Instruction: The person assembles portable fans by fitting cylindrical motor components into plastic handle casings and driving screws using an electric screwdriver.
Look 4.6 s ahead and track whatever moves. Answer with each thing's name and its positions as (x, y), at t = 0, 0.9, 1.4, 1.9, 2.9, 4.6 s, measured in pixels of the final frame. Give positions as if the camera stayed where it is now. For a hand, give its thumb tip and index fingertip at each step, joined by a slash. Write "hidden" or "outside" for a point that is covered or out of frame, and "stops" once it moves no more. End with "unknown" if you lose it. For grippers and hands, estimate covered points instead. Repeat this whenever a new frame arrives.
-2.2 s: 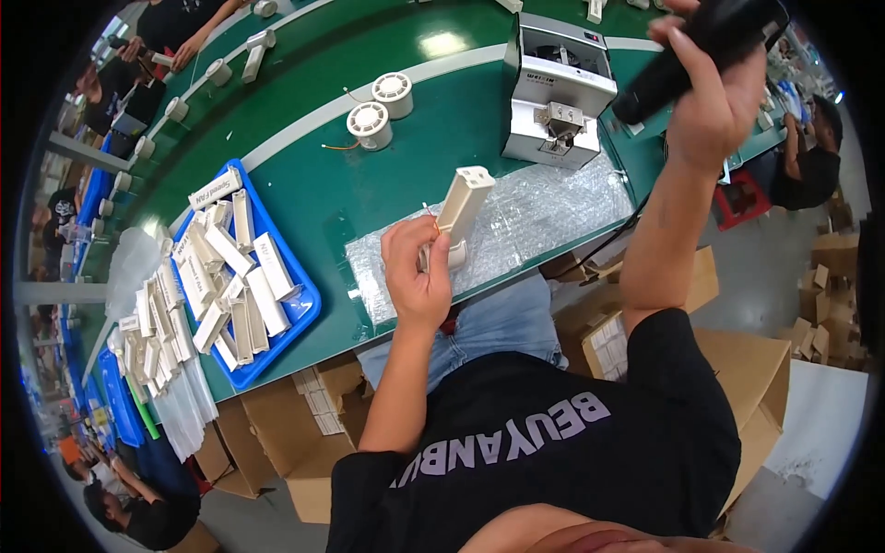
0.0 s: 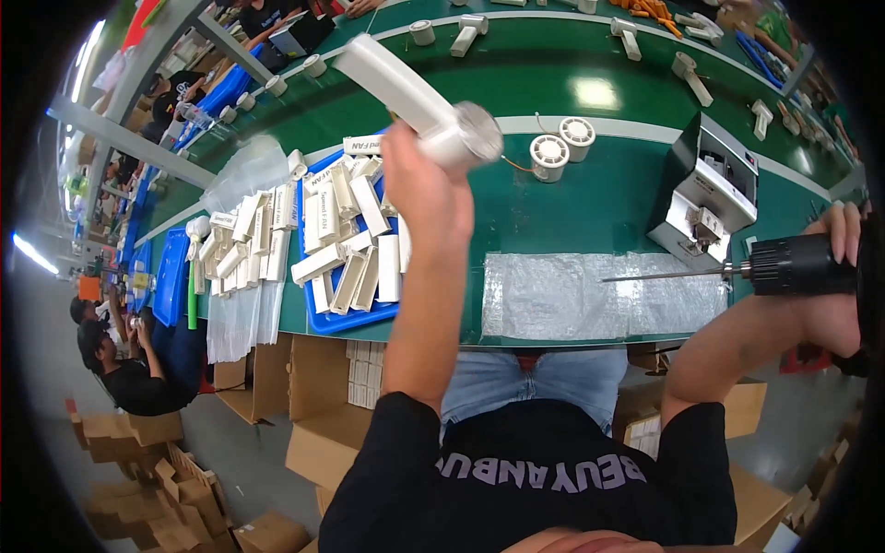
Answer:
black electric screwdriver: hidden (788, 193) (773, 256) (756, 250) (721, 239) (807, 243)
white handheld fan assembly: (422, 108) (577, 286) (594, 290) (603, 295) (605, 294) (590, 279)
left hand: (405, 134)/(418, 125) (548, 278)/(544, 276) (561, 284)/(555, 284) (570, 291)/(563, 291) (569, 289)/(562, 288) (562, 283)/(562, 282)

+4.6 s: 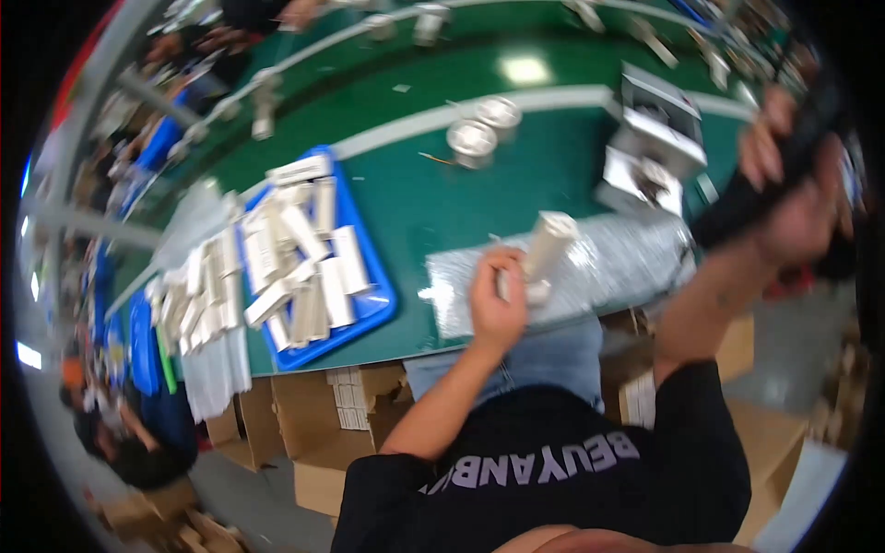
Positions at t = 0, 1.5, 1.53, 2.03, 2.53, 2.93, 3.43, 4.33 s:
black electric screwdriver: (767, 173) (647, 196) (647, 193) (644, 190) (742, 156) (706, 138) (673, 192) (741, 203)
white handheld fan assembly: (542, 257) (548, 260) (547, 259) (549, 263) (539, 251) (540, 259) (564, 265) (558, 279)
left hand: (514, 267)/(513, 267) (526, 264)/(539, 254) (526, 264)/(539, 253) (528, 268)/(541, 260) (508, 261)/(521, 254) (507, 265)/(517, 250) (533, 266)/(544, 257) (529, 273)/(540, 268)
right hand: (829, 159)/(786, 70) (682, 80)/(641, 46) (683, 83)/(641, 48) (768, 182)/(701, 88) (833, 159)/(775, 76) (736, 43)/(755, 19) (763, 106)/(716, 47) (757, 276)/(729, 113)

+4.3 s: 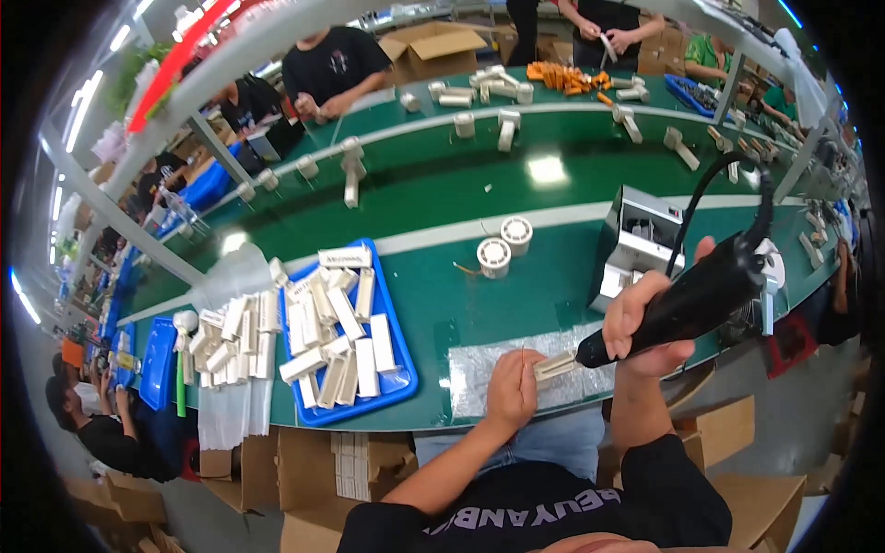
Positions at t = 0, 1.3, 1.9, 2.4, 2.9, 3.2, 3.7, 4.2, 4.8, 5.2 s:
black electric screwdriver: (680, 304) (710, 223) stops
white handheld fan assembly: (553, 369) (422, 178) (450, 168) (450, 168) (450, 168) (450, 168) (450, 168) (450, 168) (450, 168) hidden
white cylindrical fan motor: (465, 126) (465, 126) (465, 126) (506, 109) (425, 222) (428, 284) (444, 354) (512, 363) (527, 360) (518, 357)
white plastic handle casing: (344, 257) (344, 257) (344, 257) (344, 257) (344, 257) (342, 253) (382, 228) (590, 336) (580, 345) (584, 345)
left hand: (531, 365)/(540, 361) (449, 197)/(441, 194) (438, 223)/(444, 223) (456, 221)/(462, 222) (424, 213)/(426, 205) (442, 269)/(433, 259) (493, 352)/(462, 318) (532, 360)/(503, 342) (527, 359)/(506, 341) (518, 353)/(508, 324)
right hand: (697, 355)/(694, 226) (702, 266)/(734, 252) (494, 157)/(490, 153) (499, 122)/(500, 99) (437, 193)/(423, 195) (363, 241)/(356, 225) (406, 246)/(400, 230) (621, 315)/(597, 305) (595, 325)/(579, 315) (550, 341)/(565, 299)

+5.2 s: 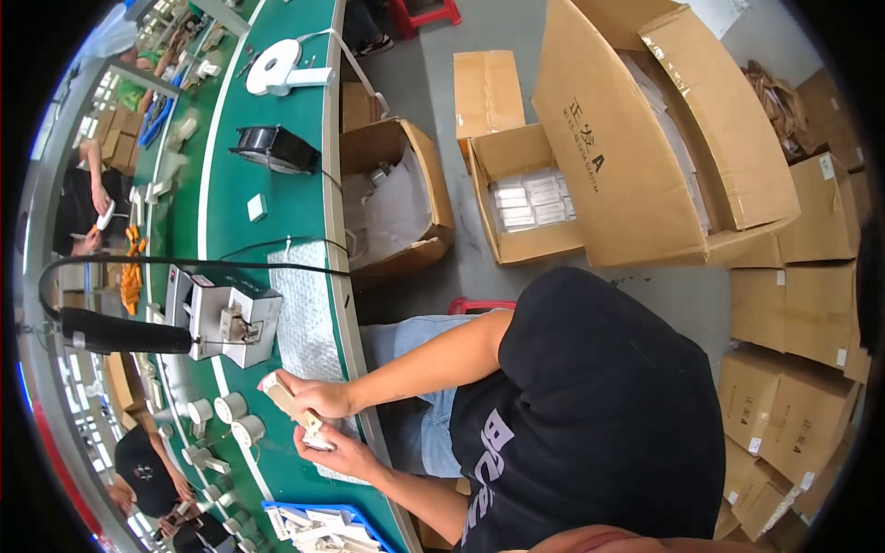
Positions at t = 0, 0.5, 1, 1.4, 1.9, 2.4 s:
white cylindrical fan motor: (318, 435) (329, 467) (322, 461) (321, 461) (322, 452) (313, 458)
white plastic handle casing: (286, 398) (286, 439) (302, 427) (306, 433) (305, 431) (312, 425)
left hand: (319, 428)/(298, 430) (341, 441)/(305, 450) (342, 426)/(309, 436) (339, 419)/(312, 432) (336, 411)/(308, 429) (340, 434)/(321, 431)
right hand: (297, 413)/(263, 393) (307, 450)/(267, 418) (334, 424)/(307, 422) (335, 427)/(307, 427) (328, 416)/(307, 425) (333, 417)/(306, 419)

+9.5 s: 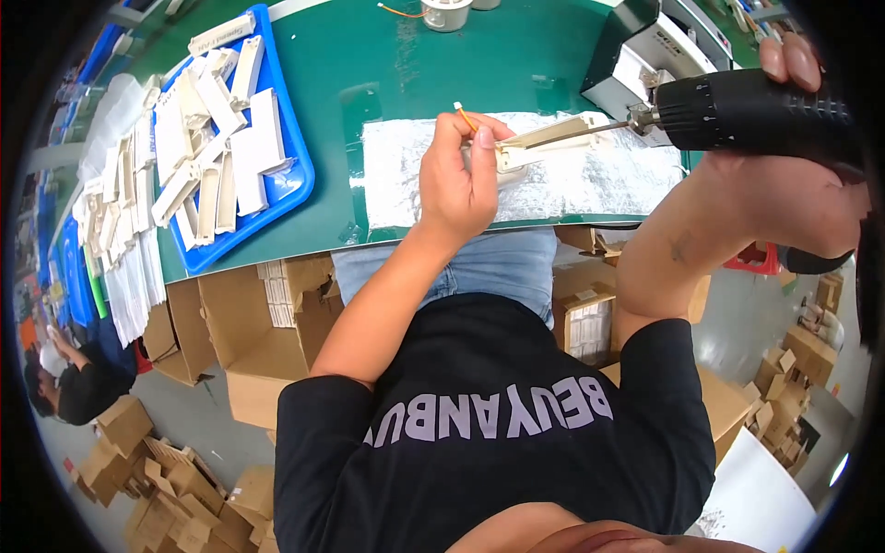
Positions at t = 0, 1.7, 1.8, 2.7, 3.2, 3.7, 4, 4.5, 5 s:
white cylindrical fan motor: (507, 166) outside outside outside outside outside outside hidden hidden
white plastic handle casing: (550, 138) outside outside outside outside outside outside hidden hidden
white cylindrical fan motor: hidden hidden hidden outside outside (381, 155) (393, 134) (429, 170) (452, 175)
white plastic handle casing: (246, 71) (246, 71) (246, 71) (246, 71) (246, 71) (252, 38) (542, 46) (546, 117) (560, 135)
left hand: (488, 130)/(490, 134) outside outside outside outside (415, 164)/(383, 113) (435, 157)/(393, 93) (464, 204)/(424, 124) (479, 208)/(464, 134)

